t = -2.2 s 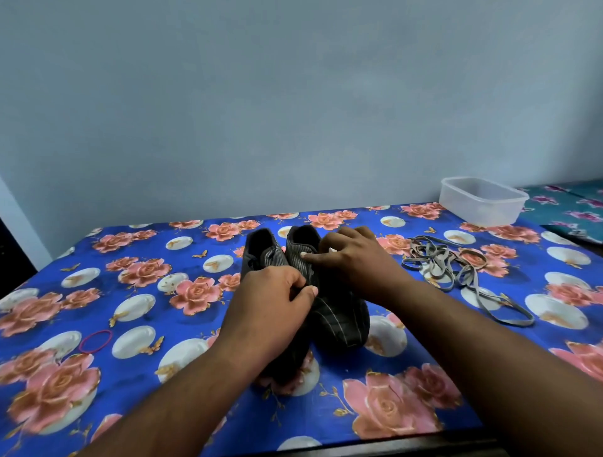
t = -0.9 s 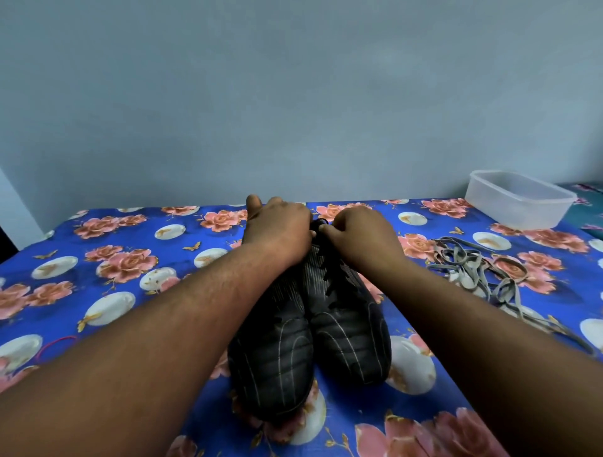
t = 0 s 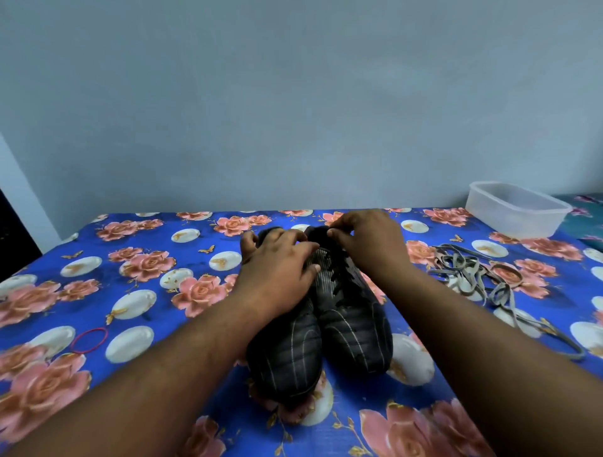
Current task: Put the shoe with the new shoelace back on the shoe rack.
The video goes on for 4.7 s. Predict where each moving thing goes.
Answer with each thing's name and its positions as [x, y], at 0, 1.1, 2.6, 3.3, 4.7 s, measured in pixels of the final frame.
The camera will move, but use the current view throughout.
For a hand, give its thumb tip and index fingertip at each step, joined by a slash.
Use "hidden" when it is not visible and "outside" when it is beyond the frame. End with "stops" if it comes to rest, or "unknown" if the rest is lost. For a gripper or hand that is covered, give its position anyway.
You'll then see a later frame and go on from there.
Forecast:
black striped shoe: [285, 325] [282, 288] [284, 274] stops
black striped shoe: [346, 302] [342, 295] [342, 279] stops
left hand: [321, 258]/[318, 238] [311, 363]/[259, 288] [308, 354]/[254, 288] [305, 350]/[256, 292] [283, 325]/[276, 334]
right hand: [330, 228]/[332, 227] [335, 370]/[366, 306] [329, 362]/[384, 300] [333, 366]/[378, 315] [344, 321]/[375, 323]

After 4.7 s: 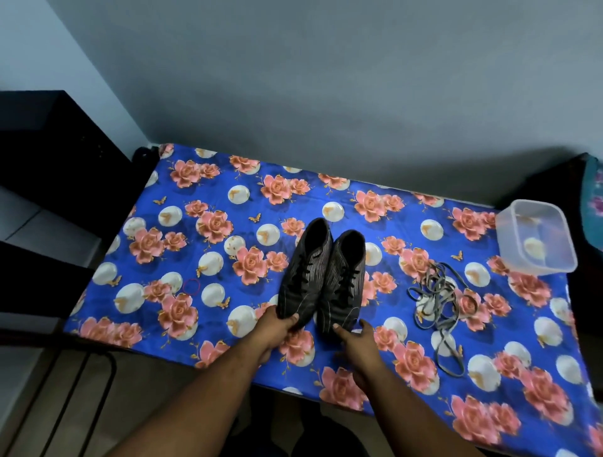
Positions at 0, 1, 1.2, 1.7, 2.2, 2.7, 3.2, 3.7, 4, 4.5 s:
black striped shoe: [305, 273] [161, 330] [64, 404] outside [93, 424] [70, 409] [76, 409] [74, 411] [73, 411] [65, 418]
black striped shoe: [343, 282] [203, 300] [111, 351] [61, 423] [112, 388] [86, 377] [91, 378] [89, 379] [87, 380] [80, 386]
left hand: [297, 316]/[293, 313] [182, 377]/[185, 376] [102, 444]/[110, 439] outside [124, 427]/[129, 425] [103, 414]/[107, 412] [109, 411]/[114, 412] [111, 418]/[110, 425] [111, 414]/[107, 423] [95, 418]/[95, 436]
right hand: [332, 325]/[354, 319] [220, 349]/[227, 332] [145, 393]/[148, 369] [94, 434]/[97, 422] [133, 394]/[137, 380] [113, 382]/[113, 371] [118, 380]/[118, 368] [123, 378]/[118, 368] [119, 381]/[114, 370] [106, 392]/[110, 374]

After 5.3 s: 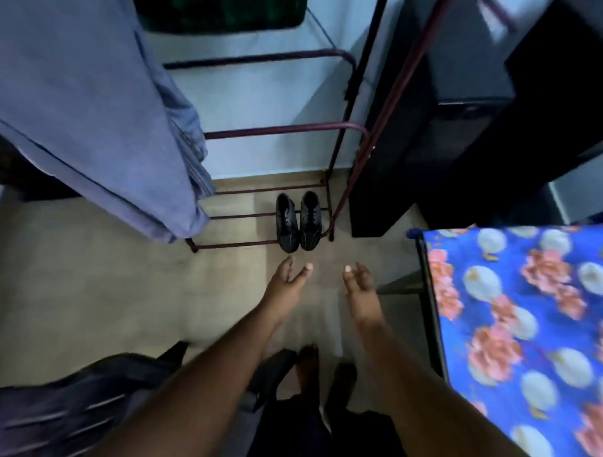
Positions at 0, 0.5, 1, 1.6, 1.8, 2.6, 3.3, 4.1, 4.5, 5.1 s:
left hand: [311, 261]/[292, 252] [464, 423]/[436, 367] outside outside outside outside outside outside outside outside
right hand: [344, 274]/[354, 265] [537, 455]/[536, 423] outside outside outside outside outside outside outside outside

